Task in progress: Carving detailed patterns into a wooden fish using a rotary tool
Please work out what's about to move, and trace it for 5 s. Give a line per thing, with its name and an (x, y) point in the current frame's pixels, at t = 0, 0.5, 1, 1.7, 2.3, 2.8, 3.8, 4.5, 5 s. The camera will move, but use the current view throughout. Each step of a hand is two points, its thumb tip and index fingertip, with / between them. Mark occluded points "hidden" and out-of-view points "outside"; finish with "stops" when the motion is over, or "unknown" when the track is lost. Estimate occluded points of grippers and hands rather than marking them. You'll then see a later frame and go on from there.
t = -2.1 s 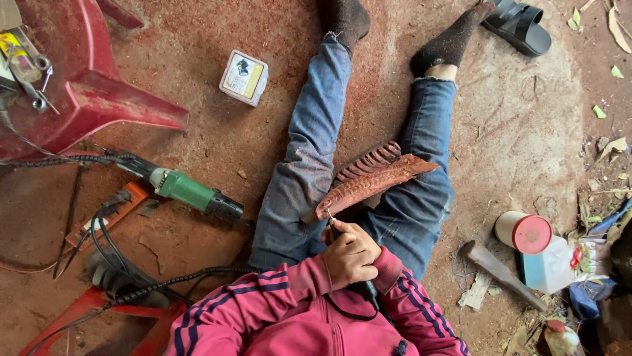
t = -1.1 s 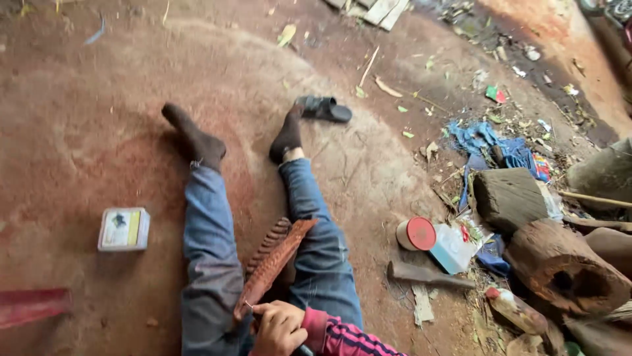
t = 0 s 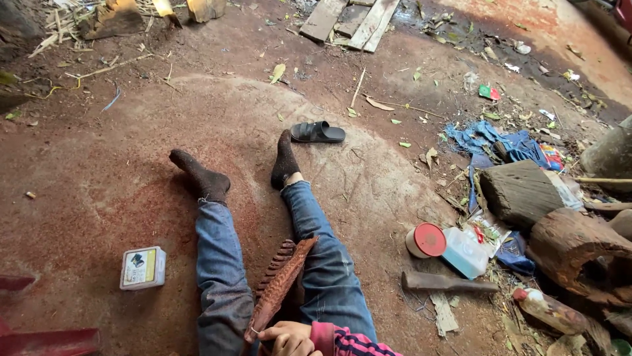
black rotary carving tool: (271, 342) (260, 353) outside outside outside outside outside stops
left hand: (216, 174)/(176, 154) (212, 176)/(173, 155) outside outside outside outside outside outside outside
right hand: (264, 336)/(282, 343) (260, 348)/(265, 349) (277, 326)/(282, 336) outside outside outside outside outside outside

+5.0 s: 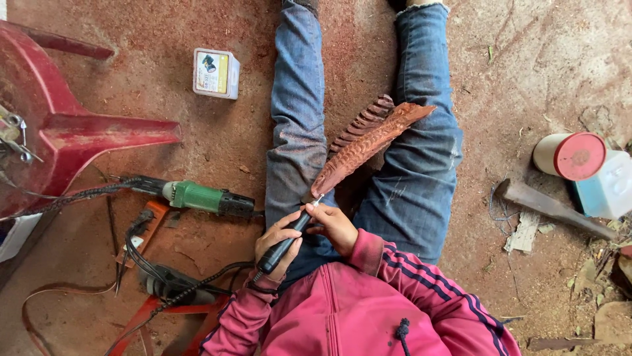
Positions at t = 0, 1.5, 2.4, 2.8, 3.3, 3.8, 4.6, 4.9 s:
right hand: (306, 204)/(306, 218) (315, 199)/(312, 209) (308, 202)/(306, 214) (305, 202)/(304, 214) (300, 203)/(297, 212) stops

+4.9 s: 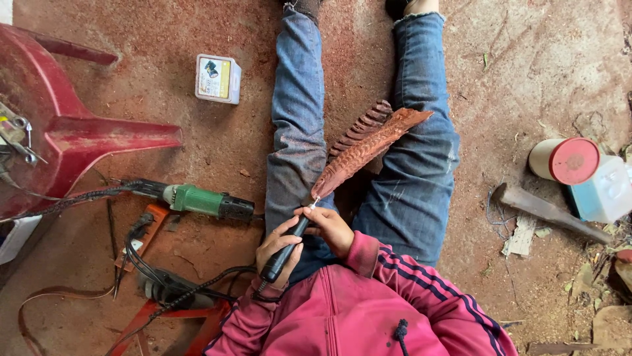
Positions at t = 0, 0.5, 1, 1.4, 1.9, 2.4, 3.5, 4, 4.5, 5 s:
carved wooden fish: (364, 148) (364, 148) (364, 148) (364, 148) (367, 141) (340, 118) (346, 111) (365, 115) (374, 116) (371, 114)
black rotary carving tool: (286, 246) (295, 244) (309, 240) (315, 240) (345, 226) (353, 222) (370, 182) (395, 183) (403, 186) (411, 192)
left hand: (301, 244)/(300, 240) (310, 240)/(309, 237) (321, 235)/(324, 234) (316, 244)/(323, 234) (333, 184)/(329, 153) (312, 154)/(299, 132) (306, 156)/(297, 134) (345, 176)/(336, 144) (383, 124)/(366, 84) (381, 108)/(375, 62)
right hand: (305, 208)/(297, 214) (310, 205)/(306, 216) (315, 199)/(315, 212) (323, 206)/(321, 217) (364, 195)/(351, 201) (374, 192)/(359, 198) (396, 159)/(381, 161) (419, 153)/(398, 162) (424, 163)/(405, 170) (433, 172)/(411, 179)

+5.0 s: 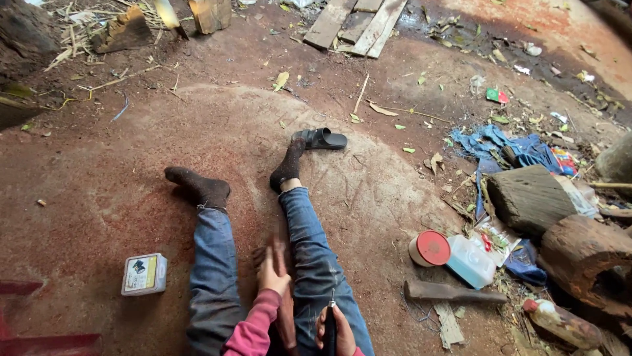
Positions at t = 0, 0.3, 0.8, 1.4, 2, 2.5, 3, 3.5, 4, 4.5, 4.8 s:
carved wooden fish: (281, 282) (277, 288) (278, 300) (278, 297) (273, 284) (270, 274) stops
black rotary carving tool: (330, 330) (335, 328) (337, 333) (337, 352) outside outside (278, 353) (277, 352) (279, 354) (282, 355) (299, 353)
left hand: (285, 273)/(267, 245) (271, 272)/(238, 257) (264, 285)/(225, 280) (262, 283)/(261, 283) (263, 303)/(257, 292) outside/(274, 350) outside/(275, 333) outside/(272, 334) outside/(276, 336) outside/(277, 339) outside/(293, 333)
right hand: (337, 304)/(324, 318) (341, 303)/(328, 317) (343, 307)/(330, 321) (340, 318)/(330, 333) (327, 328)/(317, 344) (282, 339)/(277, 355) (281, 330)/(278, 341) (280, 328)/(277, 338) (282, 328)/(279, 340) (284, 333)/(281, 345) (300, 328)/(291, 333)

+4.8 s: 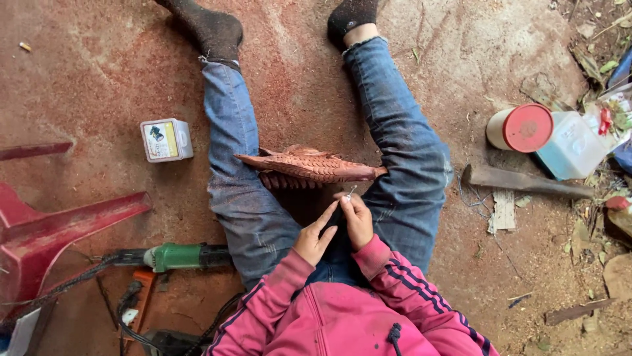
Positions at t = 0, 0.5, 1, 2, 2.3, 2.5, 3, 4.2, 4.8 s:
black rotary carving tool: (339, 222) (338, 219) (342, 208) (343, 188) (342, 191) (344, 190) (343, 188) (336, 210) (336, 209)
left hand: (335, 229)/(335, 205) (337, 222)/(337, 199) (341, 217)/(339, 194) (342, 198)/(339, 175) (343, 201)/(339, 178) (345, 201)/(341, 178) (347, 201)/(342, 176) (334, 218)/(335, 195) (336, 218)/(333, 195)
right hand: (343, 199)/(333, 200) (345, 193)/(336, 196) (346, 188)/(344, 189) (347, 169)/(341, 171) (347, 171)/(341, 172) (348, 171)/(343, 170) (348, 171)/(343, 168) (341, 190)/(336, 192) (339, 188)/(336, 194)

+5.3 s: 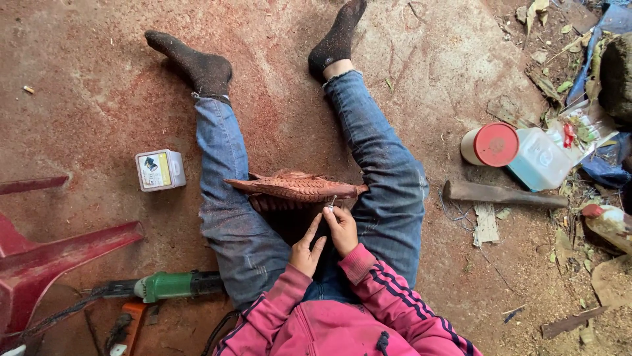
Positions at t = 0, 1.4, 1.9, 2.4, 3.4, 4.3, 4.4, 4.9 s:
black rotary carving tool: (323, 231) (328, 230) (338, 229) (334, 230) (329, 230) stops
left hand: (325, 239)/(320, 217) (331, 237)/(326, 214) (337, 239)/(336, 215) (336, 238)/(333, 214) (331, 240)/(326, 217) stops
right hand: (327, 210)/(323, 217) (333, 208)/(327, 212) (346, 207)/(332, 207) (342, 207)/(331, 211) (334, 208)/(327, 209) stops

